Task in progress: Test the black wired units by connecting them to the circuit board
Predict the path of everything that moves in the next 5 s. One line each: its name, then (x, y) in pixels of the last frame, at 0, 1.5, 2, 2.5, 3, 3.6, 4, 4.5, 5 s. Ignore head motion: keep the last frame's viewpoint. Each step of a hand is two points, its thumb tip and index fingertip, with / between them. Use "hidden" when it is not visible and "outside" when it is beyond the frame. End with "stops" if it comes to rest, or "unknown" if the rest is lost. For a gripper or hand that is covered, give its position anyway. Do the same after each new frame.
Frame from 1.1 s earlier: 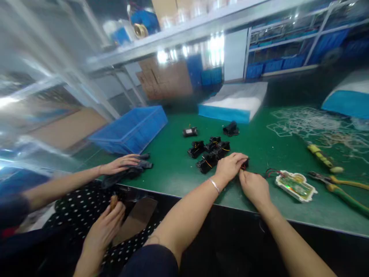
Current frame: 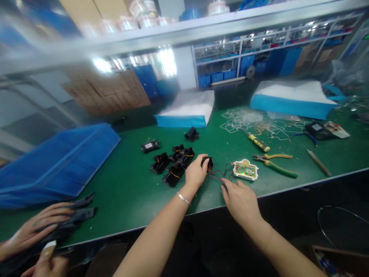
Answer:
green circuit board in white housing: (246, 170) (235, 176) (256, 159) (251, 163) (251, 163) (234, 165) (233, 165) (232, 166) (241, 219)
black wired unit: (208, 164) (206, 162) (207, 162) (208, 163) (207, 162) (208, 161) (213, 163) (216, 164) (207, 157)
left hand: (208, 160)/(208, 156) (209, 156)/(207, 156) (209, 156)/(208, 156) (209, 157)/(208, 156) (210, 158)/(208, 156) (210, 158)/(208, 157) (216, 159)/(214, 158) (218, 160)/(216, 159) (209, 152)/(206, 151)
right hand: (225, 187)/(223, 180) (215, 185)/(218, 193) (233, 165)/(232, 156) (213, 172)/(216, 173) (222, 166)/(225, 178) (217, 161)/(222, 175) (217, 175)/(221, 187) (220, 178)/(223, 190) (244, 192)/(247, 211)

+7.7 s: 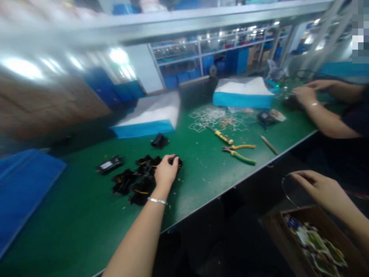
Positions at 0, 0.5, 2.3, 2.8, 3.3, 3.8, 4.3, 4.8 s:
black wired unit: (175, 163) (173, 163) hidden hidden (112, 212) stops
black wired unit: (266, 119) (266, 119) (266, 119) (264, 116) (237, 131) (196, 155) (170, 179) (172, 178)
green circuit board in white housing: (278, 115) (278, 115) (278, 115) (278, 115) (248, 130) (204, 153) (194, 165) (192, 168)
right hand: (292, 178)/(290, 175) (216, 168)/(216, 162) (250, 134)/(251, 128) (267, 114)/(268, 117) unknown

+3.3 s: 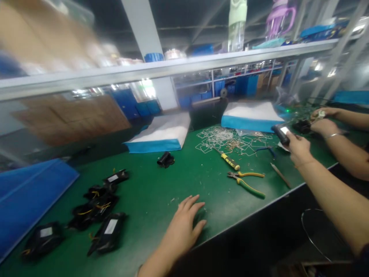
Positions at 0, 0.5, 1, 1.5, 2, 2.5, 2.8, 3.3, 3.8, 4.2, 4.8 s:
black wired unit: (246, 157) (200, 181) (172, 204) (174, 203) (170, 201) (169, 205) (169, 205) (165, 204) (164, 209) (166, 207) (166, 206)
green circuit board in white housing: (259, 156) (207, 180) (196, 192) (193, 195) (211, 187) (207, 199) (200, 215) (191, 206) (190, 203) (190, 203) (186, 207)
left hand: (202, 221)/(205, 204) (190, 199)/(182, 183) (174, 196)/(166, 187) (178, 196)/(168, 185) (173, 194)/(162, 182) (167, 193)/(163, 188) (171, 195)/(166, 188) (167, 197)/(160, 190) (162, 204)/(166, 193) (174, 207)/(172, 207) (169, 218)/(176, 221)

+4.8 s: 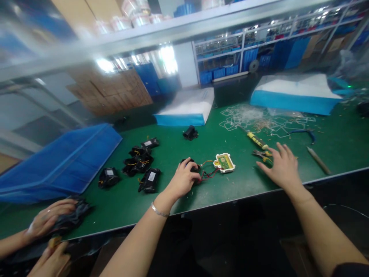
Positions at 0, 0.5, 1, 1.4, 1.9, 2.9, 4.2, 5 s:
black wired unit: (191, 169) (193, 168) (195, 169) (187, 166) stops
green circuit board in white housing: (224, 162) (224, 162) (224, 162) (224, 162) (224, 162) (224, 162) (224, 162) (209, 168)
yellow and green cutting pliers: (267, 158) (269, 160) (237, 169) (212, 175) (204, 179) (200, 177) (201, 177) (260, 162)
left hand: (195, 178)/(200, 182) (197, 164)/(196, 160) (203, 174)/(195, 161) (190, 171)/(191, 158) (190, 173)/(187, 159) (190, 173)/(187, 159) (191, 173)/(189, 159) (194, 169)/(190, 158)
right hand: (258, 163)/(265, 150) (266, 163)/(273, 153) (240, 164)/(231, 163) (212, 166)/(205, 169) (205, 170)/(199, 180) (200, 169)/(198, 175) (199, 172)/(200, 179) (209, 173)/(210, 154)

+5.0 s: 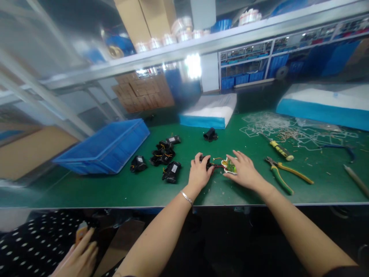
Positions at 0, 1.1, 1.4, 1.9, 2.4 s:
black wired unit: (205, 163) (206, 166) (208, 167) (210, 168) (211, 168)
green circuit board in white housing: (230, 167) (251, 172) stops
left hand: (212, 167)/(210, 157) (208, 179)/(205, 153) (210, 180)/(209, 157) (208, 179)/(215, 159) (209, 177)/(216, 161)
right hand: (227, 173)/(230, 156) (216, 175)/(211, 166) (209, 169)/(208, 170) (210, 169)/(211, 171) (210, 175)/(213, 179)

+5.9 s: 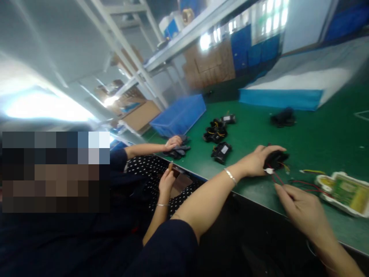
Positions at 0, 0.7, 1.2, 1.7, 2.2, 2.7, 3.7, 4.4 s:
black wired unit: (276, 160) (276, 160) (277, 159) (276, 158) (277, 159) (276, 157) (258, 160) (270, 161)
left hand: (277, 173)/(289, 149) (271, 171)/(286, 149) (274, 172)/(287, 149) (274, 172)/(287, 149) (274, 172)/(288, 149) (276, 172)/(286, 145) (279, 164)/(269, 155) (285, 162)/(281, 159)
right hand: (278, 190)/(282, 201) (277, 186)/(285, 203) (276, 188)/(284, 203) (277, 189)/(282, 204) (280, 190)/(286, 206) (282, 185)/(289, 197) (275, 184)/(284, 196) (290, 185)/(292, 181)

